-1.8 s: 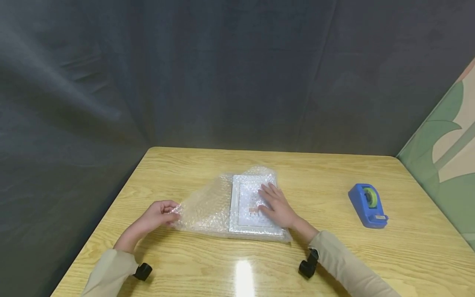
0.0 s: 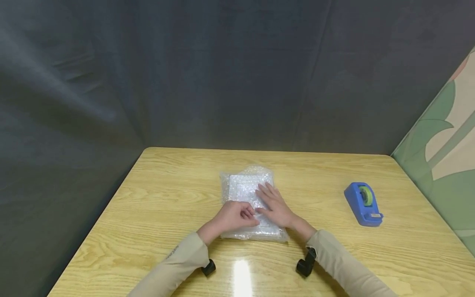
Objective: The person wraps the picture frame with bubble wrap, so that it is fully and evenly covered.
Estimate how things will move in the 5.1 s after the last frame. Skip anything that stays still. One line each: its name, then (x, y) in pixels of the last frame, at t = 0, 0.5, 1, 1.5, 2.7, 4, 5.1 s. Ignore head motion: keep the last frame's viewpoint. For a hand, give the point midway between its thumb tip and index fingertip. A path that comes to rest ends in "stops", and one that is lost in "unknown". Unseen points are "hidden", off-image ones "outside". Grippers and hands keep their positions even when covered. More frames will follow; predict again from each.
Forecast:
left hand: (262, 221) (231, 194) (229, 198) (235, 195) (242, 201) (249, 202) unknown

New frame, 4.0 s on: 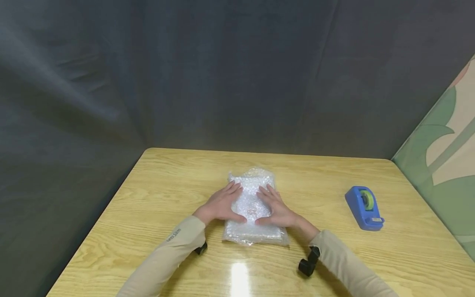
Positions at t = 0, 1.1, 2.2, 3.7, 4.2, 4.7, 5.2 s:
strip of clear tape: hidden hidden hidden (375, 218) (381, 234) (377, 237) (379, 227)
right hand: (262, 207) (290, 198) (382, 217) (387, 222) (392, 245) (384, 251) (391, 230)

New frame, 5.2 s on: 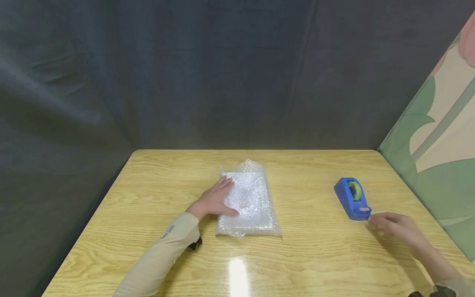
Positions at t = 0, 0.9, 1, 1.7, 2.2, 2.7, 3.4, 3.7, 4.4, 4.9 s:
strip of clear tape: (367, 217) (363, 213) (347, 207) hidden hidden hidden hidden hidden (244, 188) (242, 193)
right hand: (378, 219) (365, 216) (352, 209) (274, 176) (264, 180) (262, 182) (261, 183) (260, 183) (250, 189) (247, 193)

